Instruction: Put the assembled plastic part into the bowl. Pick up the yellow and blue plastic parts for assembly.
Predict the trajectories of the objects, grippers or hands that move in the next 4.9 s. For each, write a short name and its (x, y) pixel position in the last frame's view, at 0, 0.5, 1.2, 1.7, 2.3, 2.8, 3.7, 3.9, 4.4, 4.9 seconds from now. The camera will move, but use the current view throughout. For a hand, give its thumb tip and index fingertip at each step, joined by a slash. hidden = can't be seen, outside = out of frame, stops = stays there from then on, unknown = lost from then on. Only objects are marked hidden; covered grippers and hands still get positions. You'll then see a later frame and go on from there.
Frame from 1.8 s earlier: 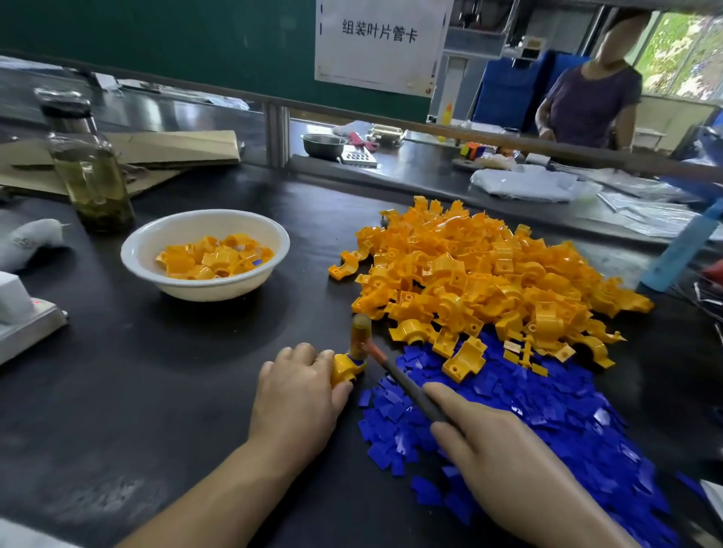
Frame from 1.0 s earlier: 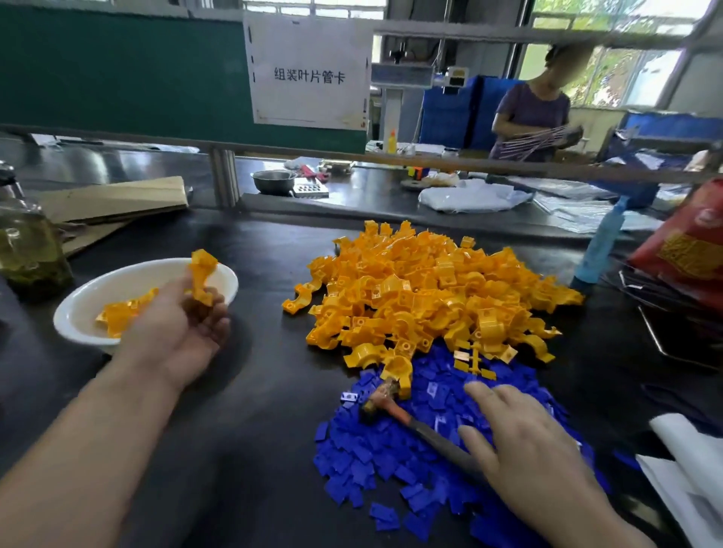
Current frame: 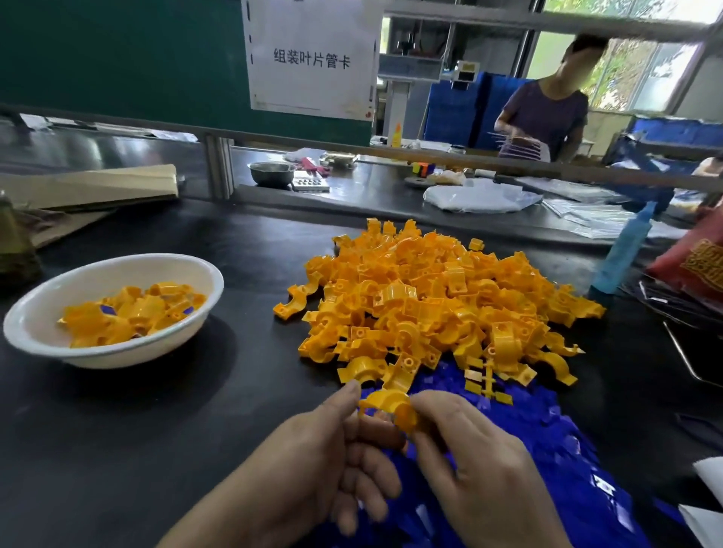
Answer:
yellow plastic clamp: (389, 407) (383, 405) (374, 409) (381, 407) (391, 419) (390, 416) (390, 409) (402, 422) (416, 431) (414, 464)
small blue plastic tab: hidden hidden hidden hidden hidden hidden (431, 399) (408, 419) (419, 411) (409, 422)
left hand: (373, 376)/(410, 448) (380, 453)/(387, 426) (378, 414)/(385, 396) (386, 435)/(389, 411) (393, 439)/(394, 420) (392, 440)/(392, 421) (406, 431)/(397, 426) (418, 443)/(410, 440) (430, 455)/(420, 448) (409, 426)/(419, 425)
right hand: (407, 439)/(397, 405) (441, 434)/(453, 378) (454, 431)/(447, 423) (448, 422)/(444, 423) (444, 421)/(444, 426) (461, 404)/(456, 421) (442, 419)/(432, 408) (416, 422)/(411, 409) (424, 416)/(422, 393) (428, 434)/(406, 403)

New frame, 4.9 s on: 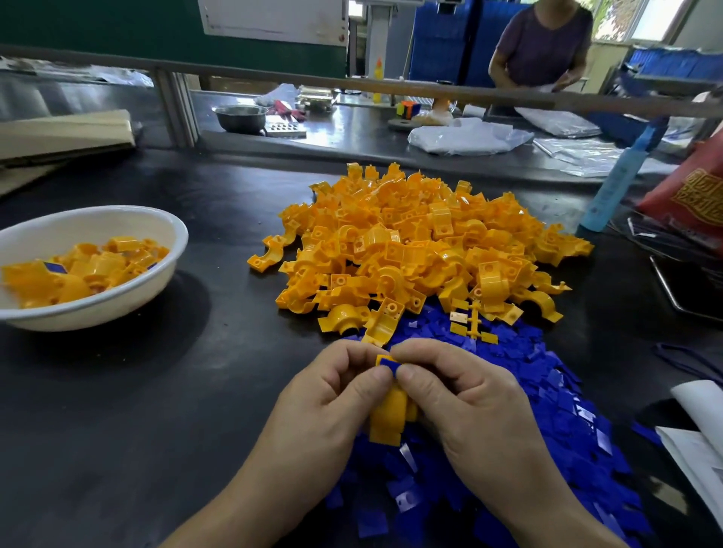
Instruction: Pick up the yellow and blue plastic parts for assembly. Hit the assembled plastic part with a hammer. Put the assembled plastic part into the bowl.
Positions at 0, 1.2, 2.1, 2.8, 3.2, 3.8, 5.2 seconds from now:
small hammer: (436, 433) (436, 433) (430, 405) (293, 414) (316, 417) (590, 519) (590, 519)
yellow plastic clamp: (390, 407) (314, 365) (258, 385) (261, 383) (261, 384) (102, 251) hidden
small blue plastic tab: (389, 365) (315, 330) (269, 373) (272, 371) (271, 372) hidden hidden
yellow plastic clamp: (383, 323) (383, 323) (383, 323) (383, 323) (383, 323) (383, 323) (332, 348)
left hand: (389, 369)/(400, 367) (304, 321)/(315, 324) (272, 386)/(250, 354) (271, 383)/(253, 358) (270, 383)/(252, 359) (79, 231)/(123, 249) (321, 350)/(324, 326)
right hand: (408, 375)/(384, 345) (412, 370)/(405, 342) (459, 424)/(449, 457) (350, 412)/(319, 396) (379, 435)/(358, 409) (427, 378)/(427, 335) (397, 438)/(402, 433)

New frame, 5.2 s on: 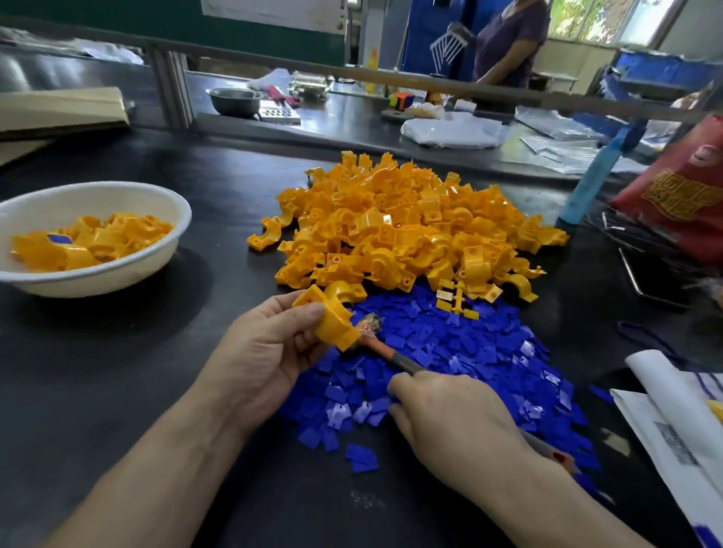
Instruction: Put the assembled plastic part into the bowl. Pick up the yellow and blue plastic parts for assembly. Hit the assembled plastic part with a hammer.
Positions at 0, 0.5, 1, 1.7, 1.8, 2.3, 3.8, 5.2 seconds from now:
small hammer: (407, 364) (407, 364) (407, 364) (407, 364) (407, 364) (407, 364) (355, 328) (418, 353)
yellow plastic clamp: (329, 318) (353, 344) (366, 353) (367, 370) (366, 372) (318, 341) (283, 327) (203, 253)
small blue plastic tab: hidden hidden (374, 327) (373, 329) (372, 331) (331, 311) (290, 314) hidden
left hand: (322, 312)/(324, 294) (352, 313)/(359, 307) (365, 340)/(372, 314) (365, 331)/(379, 325) (368, 330)/(380, 326) (317, 303)/(329, 300) (280, 333)/(264, 318) (197, 255)/(206, 276)
right hand: (387, 392)/(391, 390) (393, 318)/(379, 308) (378, 326)/(369, 322) (381, 335)/(371, 320) (380, 337)/(370, 323) (397, 322)/(394, 310) (379, 363)/(368, 322) (452, 387)/(453, 333)

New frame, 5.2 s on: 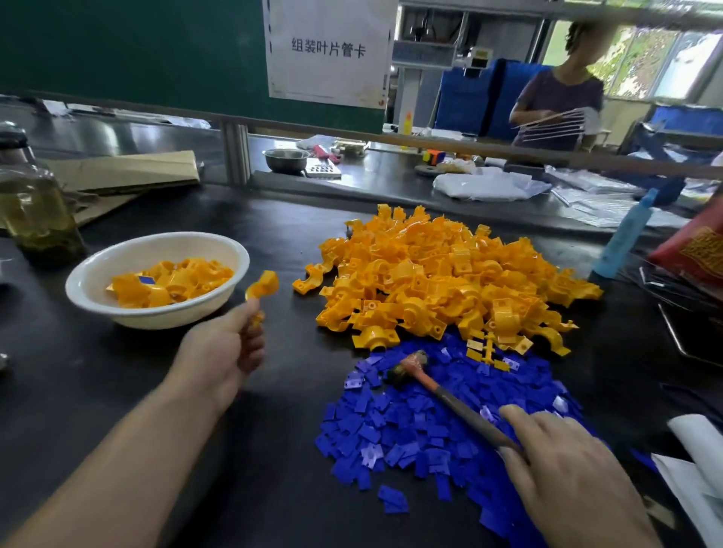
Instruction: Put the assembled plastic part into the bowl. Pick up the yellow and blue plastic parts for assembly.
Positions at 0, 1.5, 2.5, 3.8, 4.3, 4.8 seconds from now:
yellow plastic clamp: hidden (430, 345) (396, 366) (393, 391) (399, 401) (400, 407)
small blue plastic tab: hidden hidden hidden (425, 369) (407, 380) (407, 380)
left hand: (258, 298)/(263, 317) (375, 360)/(378, 332) (387, 386)/(399, 347) (405, 379)/(403, 358) (417, 391)/(417, 367) (406, 385)/(419, 375)
right hand: (481, 436)/(482, 382) (426, 339)/(429, 309) (404, 408)/(404, 356) (424, 376)/(421, 373) (413, 384)/(406, 379) (412, 382)/(405, 357)

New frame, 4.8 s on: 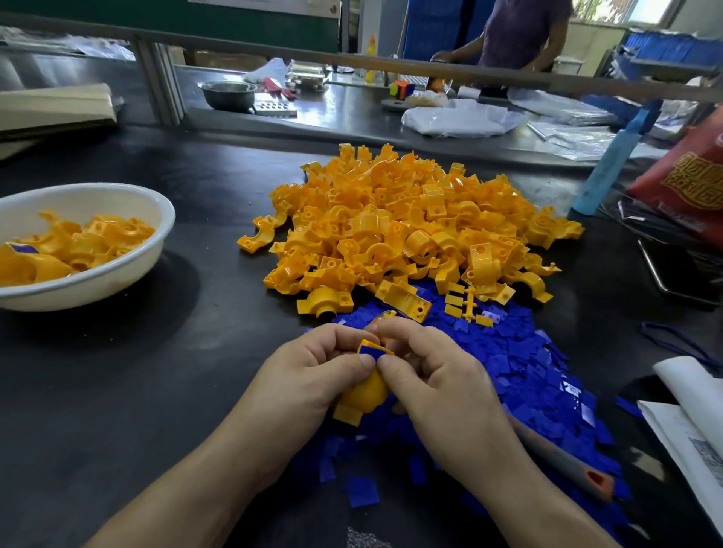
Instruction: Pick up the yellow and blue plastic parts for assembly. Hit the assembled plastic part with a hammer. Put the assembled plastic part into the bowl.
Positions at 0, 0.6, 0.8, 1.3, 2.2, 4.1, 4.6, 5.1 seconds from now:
small hammer: (548, 451) (548, 451) (548, 451) (548, 451) (548, 451) (320, 385) (392, 395) (443, 402)
yellow plastic clamp: (364, 386) (366, 379) (369, 385) (369, 383) (284, 354) (246, 370) hidden hidden
small blue plastic tab: (372, 353) (373, 348) (376, 351) (374, 353) (296, 323) (261, 358) hidden hidden
left hand: (371, 359)/(386, 346) (364, 347)/(373, 346) (364, 351)/(372, 344) (367, 352)/(380, 337) (285, 314)/(299, 315) (273, 368)/(250, 324) unknown
right hand: (377, 355)/(366, 325) (388, 356)/(376, 322) (386, 351)/(373, 331) (380, 353)/(361, 336) (425, 347)/(422, 315) (353, 390)/(362, 387) unknown

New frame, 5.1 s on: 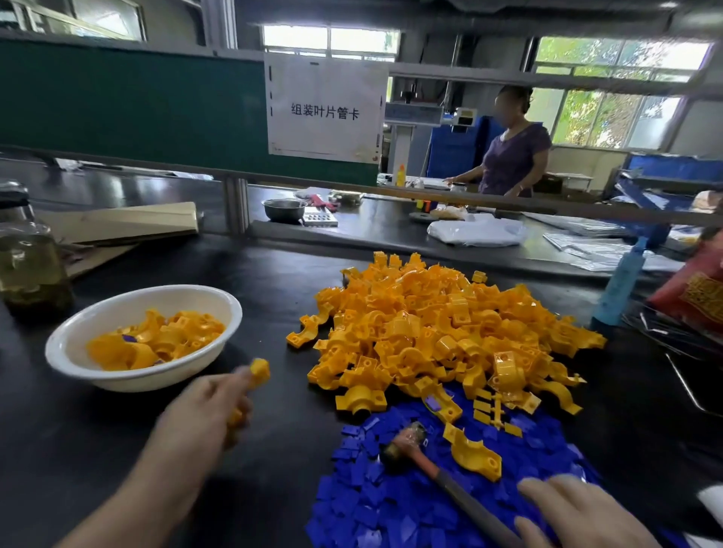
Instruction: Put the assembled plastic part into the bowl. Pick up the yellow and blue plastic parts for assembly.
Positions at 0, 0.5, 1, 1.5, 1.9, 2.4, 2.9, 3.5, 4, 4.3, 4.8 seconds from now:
yellow plastic clamp: (472, 454) (453, 442) (425, 542) outside (398, 435) (406, 438) (426, 455) (419, 463) (424, 467) (432, 470) (429, 478)
small blue plastic tab: hidden hidden hidden hidden hidden hidden hidden hidden (414, 448) (416, 444) (376, 436)

